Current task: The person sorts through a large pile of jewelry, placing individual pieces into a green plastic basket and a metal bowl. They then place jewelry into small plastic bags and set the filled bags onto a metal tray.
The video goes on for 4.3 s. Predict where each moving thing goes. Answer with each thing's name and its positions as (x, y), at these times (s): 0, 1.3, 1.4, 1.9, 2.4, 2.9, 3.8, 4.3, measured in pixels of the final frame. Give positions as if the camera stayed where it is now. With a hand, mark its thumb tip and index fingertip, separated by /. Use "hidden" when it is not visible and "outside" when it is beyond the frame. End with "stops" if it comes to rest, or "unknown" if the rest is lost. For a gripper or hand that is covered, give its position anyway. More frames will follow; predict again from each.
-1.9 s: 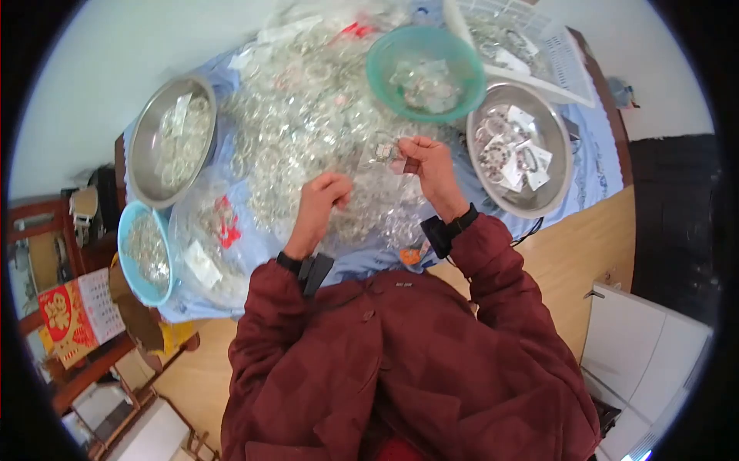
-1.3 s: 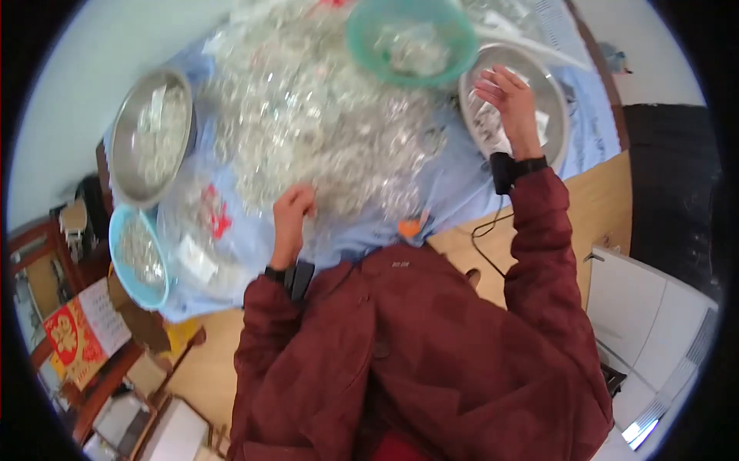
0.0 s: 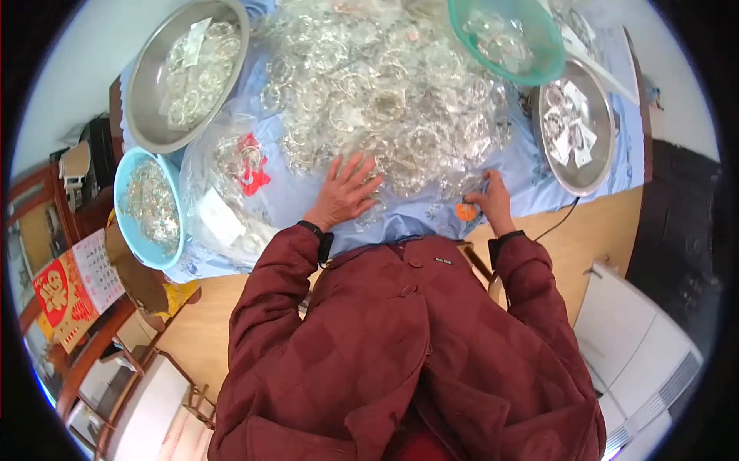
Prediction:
bagged silver bracelet: hidden hidden hidden (383, 121) (419, 129) stops
left hand: (373, 198)/(378, 174) (388, 117)/(370, 90) (388, 115)/(373, 86) (370, 108)/(366, 104) (403, 121)/(404, 120) (394, 122)/(400, 116) (405, 132)/(404, 123) (405, 134)/(403, 125)
right hand: (472, 196)/(488, 176) (484, 175)/(486, 176) (487, 174)/(488, 174) (464, 139)/(461, 135) (441, 125)/(435, 127) (448, 120)/(445, 124) (442, 123)/(434, 117) (443, 123)/(433, 111)

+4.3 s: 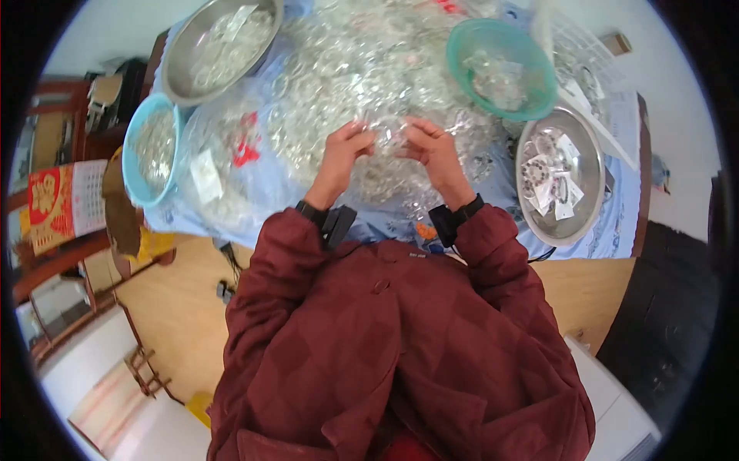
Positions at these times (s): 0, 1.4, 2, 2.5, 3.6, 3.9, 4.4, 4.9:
bagged silver bracelet: (389, 135) (401, 131) (396, 129) (392, 129) (380, 125) (370, 134) (369, 126) (345, 133)
left hand: (371, 135)/(374, 128) (380, 125)/(387, 128) (376, 124)/(381, 126) (370, 121)/(378, 123) (362, 122)/(367, 122) (355, 128)/(359, 130) (350, 128)/(357, 127) (325, 138)/(329, 136)
right hand: (409, 133)/(405, 123) (421, 124)/(416, 120) (421, 126)/(415, 128) (414, 133)/(411, 121) (395, 126)/(389, 121) (382, 125)/(380, 118) (388, 110)/(384, 106) (410, 126)/(403, 124)

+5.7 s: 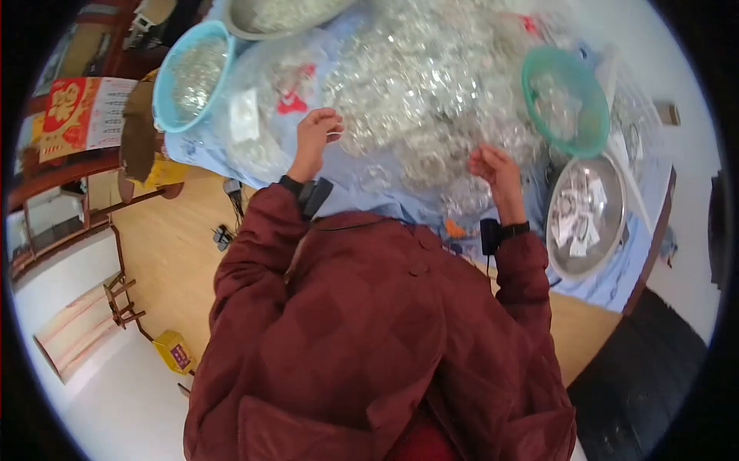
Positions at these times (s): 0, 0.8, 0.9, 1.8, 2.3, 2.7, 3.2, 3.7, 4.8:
bagged silver bracelet: hidden (436, 153) (436, 152) (429, 151) (425, 151) (411, 126) hidden hidden hidden
left hand: (335, 118)/(337, 112) (424, 156)/(419, 161) (424, 154)/(421, 158) (417, 154)/(421, 154) (412, 150)/(415, 151) (395, 127)/(398, 128) (318, 53)/(319, 48) (369, 111)/(357, 91) (340, 139)/(336, 132)
right hand: (487, 153)/(480, 148) (450, 163)/(449, 165) (450, 161)/(449, 164) (442, 150)/(440, 149) (443, 153)/(441, 155) (455, 145)/(452, 143) (467, 158)/(464, 155) (468, 154)/(464, 152) (476, 160)/(470, 157)

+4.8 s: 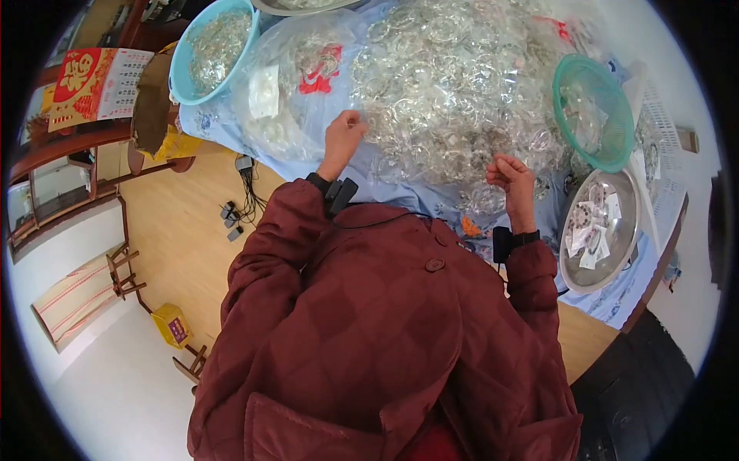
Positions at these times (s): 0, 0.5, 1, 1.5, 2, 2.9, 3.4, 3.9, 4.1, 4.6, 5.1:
bagged silver bangle: (376, 127) (393, 135) (431, 155) (297, 85) stops
bagged silver bangle: hidden hidden hidden hidden hidden (394, 122) (377, 126) (433, 121) (435, 117) (336, 73) (332, 75)
bagged silver bracelet with label: hidden hidden hidden hidden hidden hidden hidden (456, 115) (476, 116) (481, 116) (464, 125)
left hand: (364, 125)/(359, 116) (377, 131)/(377, 128) (415, 148)/(416, 146) (332, 118)/(336, 115) (393, 74)/(371, 55) (394, 129)/(389, 110) (372, 127)/(367, 116) (436, 113)/(441, 99) (433, 114)/(437, 104) (342, 91)/(348, 89) (447, 117)/(449, 113)
right hand: (501, 160)/(495, 156) (487, 157)/(480, 152) (434, 160)/(430, 162) (460, 154)/(454, 152) (466, 161)/(460, 157) (469, 155)/(463, 152) (467, 154)/(461, 153) (473, 120)/(462, 118) (489, 118)/(481, 116) (495, 120)/(486, 118) (483, 119)/(472, 121)

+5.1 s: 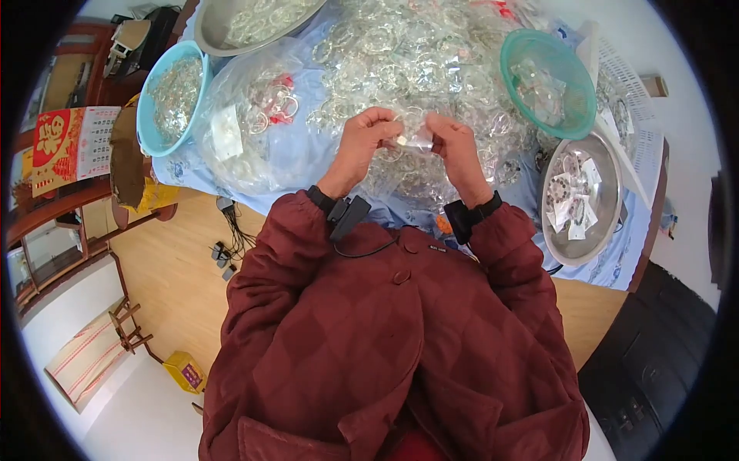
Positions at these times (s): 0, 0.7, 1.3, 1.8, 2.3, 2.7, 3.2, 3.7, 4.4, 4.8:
bagged silver bangle: hidden hidden hidden hidden (384, 147) (389, 146) (406, 141) (391, 144) (443, 144) (439, 128)
left hand: (395, 125)/(397, 120) (394, 129)/(398, 125) (295, 146)/(296, 143) (350, 180)/(337, 153) (352, 170)/(343, 141) (372, 136)/(373, 133) (393, 128)/(393, 134) (370, 135)/(372, 132) (431, 147)/(432, 148) (430, 130)/(432, 134)
right hand: (430, 118)/(421, 123) (420, 129)/(416, 132) (454, 143)/(446, 141) (462, 159)/(455, 157) (457, 226)/(456, 216) (474, 193)/(472, 187) (479, 185)/(482, 177) (481, 156)/(480, 150) (458, 146)/(456, 146) (469, 125)/(455, 127)

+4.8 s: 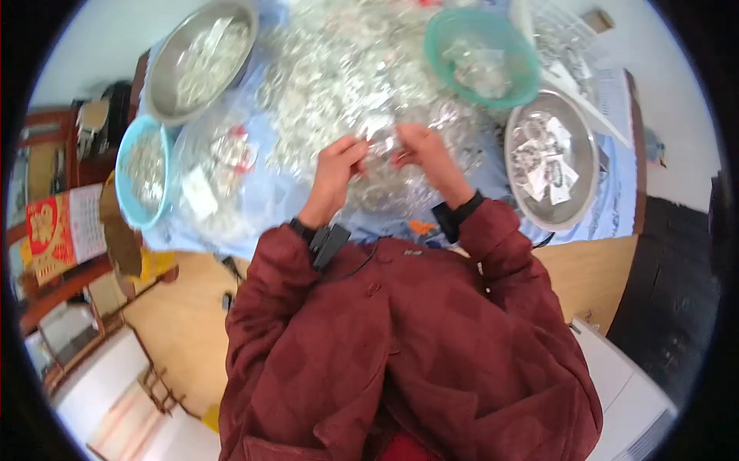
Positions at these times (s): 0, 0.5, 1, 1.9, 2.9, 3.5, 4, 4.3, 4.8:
bagged silver bangle: (380, 138) (376, 138) (370, 142) (236, 160) hidden hidden hidden hidden hidden
bagged silver bracelet: hidden hidden hidden hidden (363, 161) (345, 179) (227, 161) stops
left hand: (366, 145)/(370, 148) (357, 136)/(366, 140) (347, 147)/(353, 151) (289, 151)/(267, 145) (344, 163)/(344, 169) (326, 175)/(328, 175) (276, 166)/(260, 156) (274, 166)/(263, 154) (281, 122)/(269, 120)
right hand: (403, 128)/(392, 133) (391, 132)/(387, 133) (379, 136)/(374, 135) (394, 148)/(387, 146) (388, 135)/(373, 147) (376, 165)/(373, 168) (389, 159)/(384, 159) (382, 156)/(378, 157) (367, 147)/(363, 149)

